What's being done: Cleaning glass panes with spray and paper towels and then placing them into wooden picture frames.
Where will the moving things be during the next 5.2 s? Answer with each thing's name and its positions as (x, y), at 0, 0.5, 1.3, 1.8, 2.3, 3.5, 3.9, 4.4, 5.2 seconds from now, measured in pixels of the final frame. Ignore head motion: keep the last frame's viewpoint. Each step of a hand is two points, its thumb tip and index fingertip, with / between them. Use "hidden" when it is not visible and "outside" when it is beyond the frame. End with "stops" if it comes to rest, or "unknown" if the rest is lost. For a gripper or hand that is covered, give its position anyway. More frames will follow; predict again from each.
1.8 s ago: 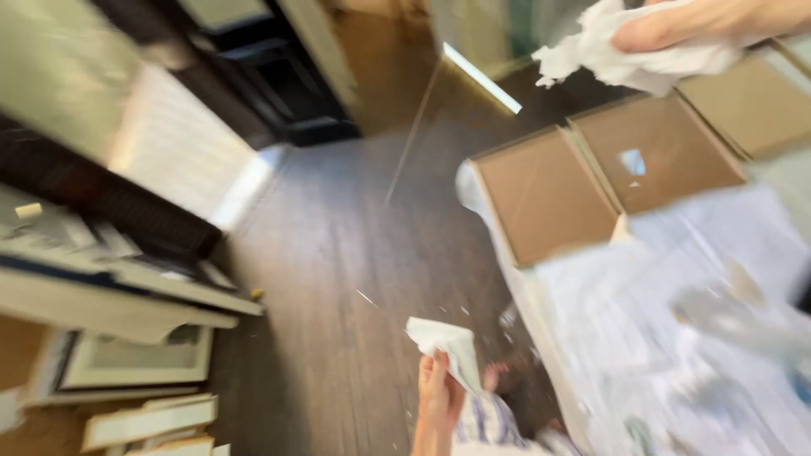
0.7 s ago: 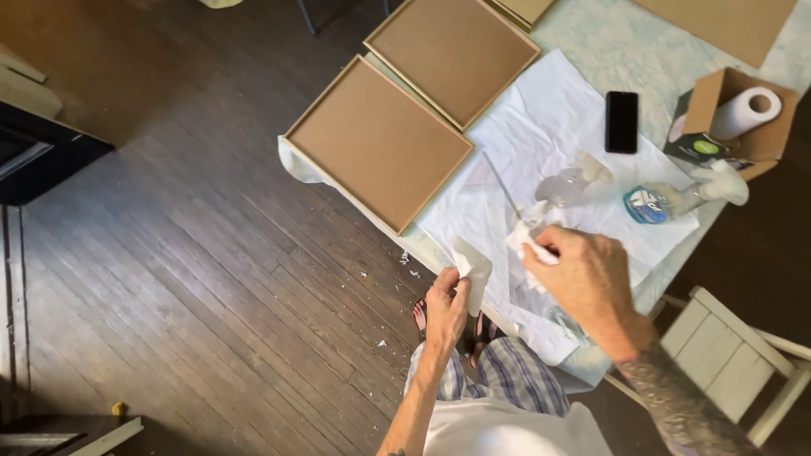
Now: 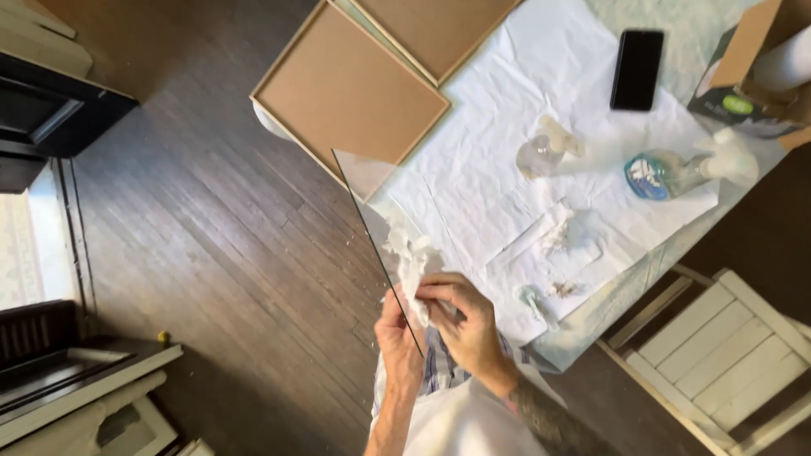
clear glass pane: (393, 253) (393, 252) (412, 240) (418, 244) (425, 241) (419, 257) (409, 255) (416, 242) (435, 235)
crumpled paper towel: (413, 263) (419, 265) (407, 199) (377, 130) (394, 138) (445, 238) (445, 252) (422, 198) (386, 126)
folded paper towel: (395, 272) (405, 283) (386, 220) (366, 162) (355, 144) (405, 276) (402, 275) (397, 228) (370, 152)
left hand: (422, 300)/(423, 284) (427, 302)/(426, 289) (412, 229)/(405, 217) (393, 189)/(383, 174) (388, 172)/(376, 154) (411, 293)/(424, 272) (403, 292)/(401, 264) (413, 244)/(400, 224) (380, 167)/(372, 157)
right hand: (426, 298)/(423, 287) (434, 291)/(429, 286) (416, 222)/(412, 210) (388, 157)/(381, 145) (393, 155)/(390, 139) (442, 265)/(437, 261) (448, 281)/(441, 264) (424, 227)/(419, 212) (396, 153)/(389, 136)

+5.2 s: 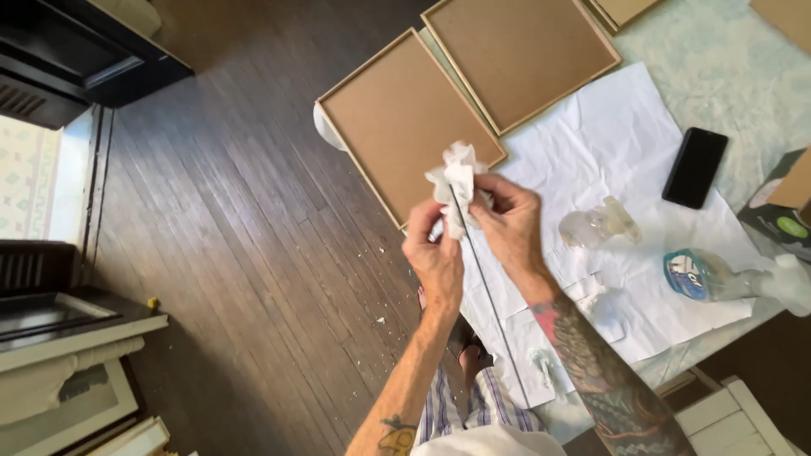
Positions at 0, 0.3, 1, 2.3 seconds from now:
clear glass pane: (488, 291) (492, 294) (471, 298) (437, 333)
crumpled paper towel: (464, 175) (469, 198) (496, 288) (551, 322)
folded paper towel: (445, 196) (448, 191) (477, 308) (313, 352)
left hand: (451, 213)/(446, 202) (455, 212)/(451, 200) (476, 318)/(471, 287) (315, 356)/(315, 350)
right hand: (466, 202)/(464, 185) (471, 204)/(470, 187) (488, 328)/(481, 303) (558, 318)/(557, 307)

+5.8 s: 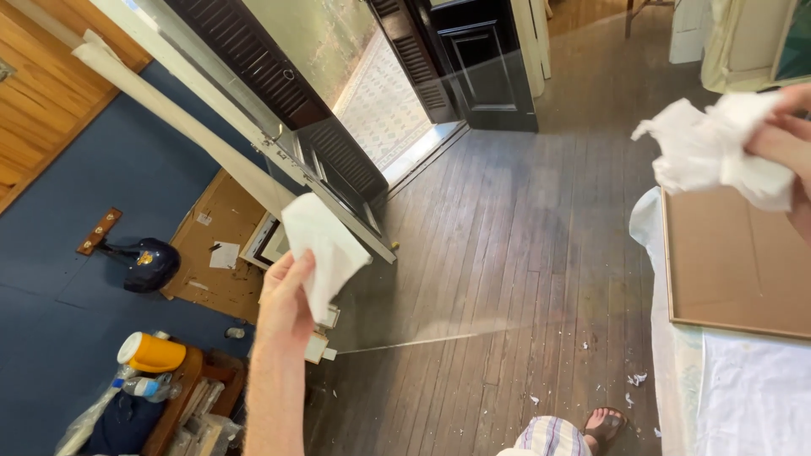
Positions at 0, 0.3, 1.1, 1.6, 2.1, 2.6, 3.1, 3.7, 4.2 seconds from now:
clear glass pane: (532, 203) (523, 187) (675, 328) (730, 298) (693, 319) outside outside outside outside
crumpled paper towel: (716, 149) (715, 115) (806, 404) (552, 340) outside outside outside outside outside
folded paper towel: (323, 247) (311, 232) (547, 257) (630, 248) (657, 262) outside outside outside outside
left hand: (316, 252)/(323, 243) (297, 236)/(309, 222) (547, 254)/(553, 265) (632, 247)/(631, 253) (655, 264)/(631, 280) outside outside outside outside
right hand: (742, 130)/(758, 122) (741, 100)/(765, 81) outside (530, 300)/(530, 266) outside outside outside outside outside

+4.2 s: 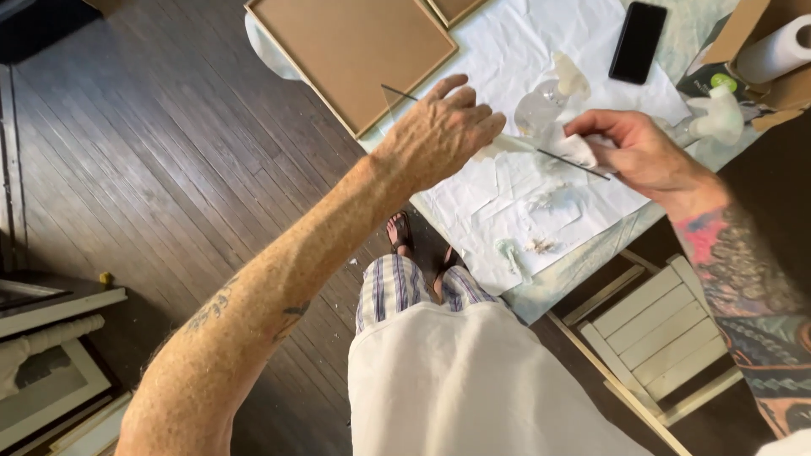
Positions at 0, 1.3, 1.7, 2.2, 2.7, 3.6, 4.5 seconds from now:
crumpled paper towel: (573, 147) (618, 64) (414, 96) (416, 93) (415, 85) (409, 85) (403, 87)
folded paper towel: (504, 144) (516, 137) (458, 113) (460, 112) (470, 109) stops
left hand: (479, 131)/(484, 131) (485, 139)/(492, 125) (501, 129)/(514, 128) (507, 127)/(517, 129) (517, 127)/(526, 125) stops
right hand: (582, 146)/(566, 136) (628, 75)/(624, 45) (437, 83)/(417, 83) (423, 80)/(415, 83) (414, 81)/(409, 74) (403, 95)/(419, 95) (402, 95)/(421, 96)

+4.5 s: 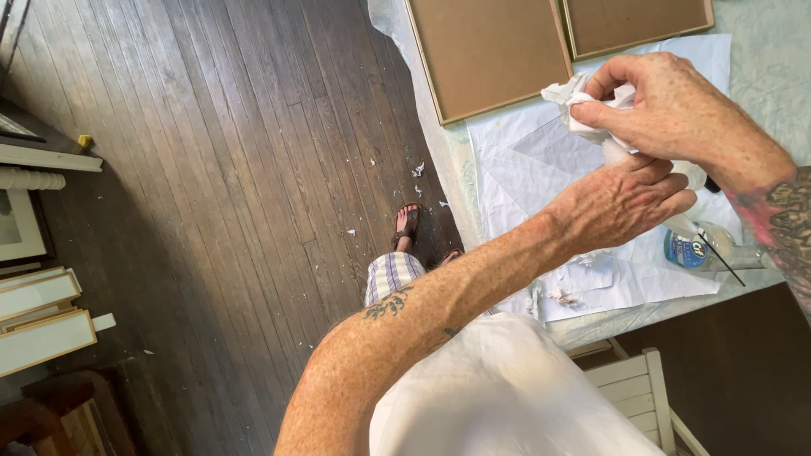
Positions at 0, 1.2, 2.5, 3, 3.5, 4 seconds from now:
left hand: (650, 193)/(667, 193) (651, 190)/(670, 190) (646, 195)/(672, 194) (649, 198)/(675, 192) (648, 196)/(674, 193) (649, 197)/(688, 186)
right hand: (578, 112)/(595, 122) (582, 110)/(589, 115) (588, 109)/(595, 116) (596, 94)/(594, 106) (579, 119)/(588, 117) (581, 117)/(596, 114)

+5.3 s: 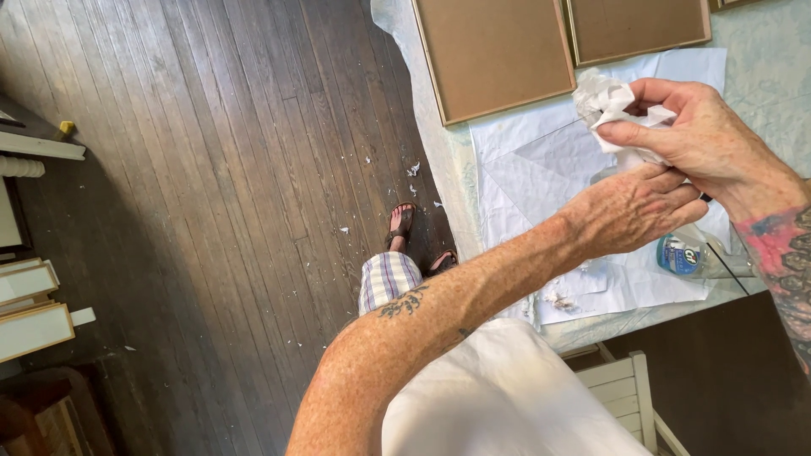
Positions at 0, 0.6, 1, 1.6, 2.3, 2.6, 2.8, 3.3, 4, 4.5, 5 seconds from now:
clear glass pane: (630, 210) (631, 208) (632, 208) (633, 207) (634, 207) (634, 201) (635, 200) (627, 197) (627, 202) (612, 186) (611, 188)
crumpled paper towel: (611, 109) (616, 108) (618, 108) (615, 107) (615, 104) (662, 84) (601, 103) (622, 47) outside (700, 229) (692, 227)
left hand: (660, 203)/(684, 201) (659, 202)/(682, 201) (660, 202)/(683, 201) (660, 201)/(683, 201) (661, 202)/(685, 201) (669, 193)/(678, 202) (658, 200)/(693, 192) (654, 197)/(683, 198) (611, 161)/(601, 158) (607, 143)/(602, 144) (602, 139)/(603, 149)
right hand: (600, 127)/(602, 117) (600, 127)/(603, 120) (600, 128)/(602, 113) (601, 126)/(609, 118) (602, 127)/(607, 112) (662, 94)/(664, 64) (617, 120)/(617, 103) (625, 51)/(648, 42) outside (686, 252)/(700, 212) (684, 239)/(698, 213)

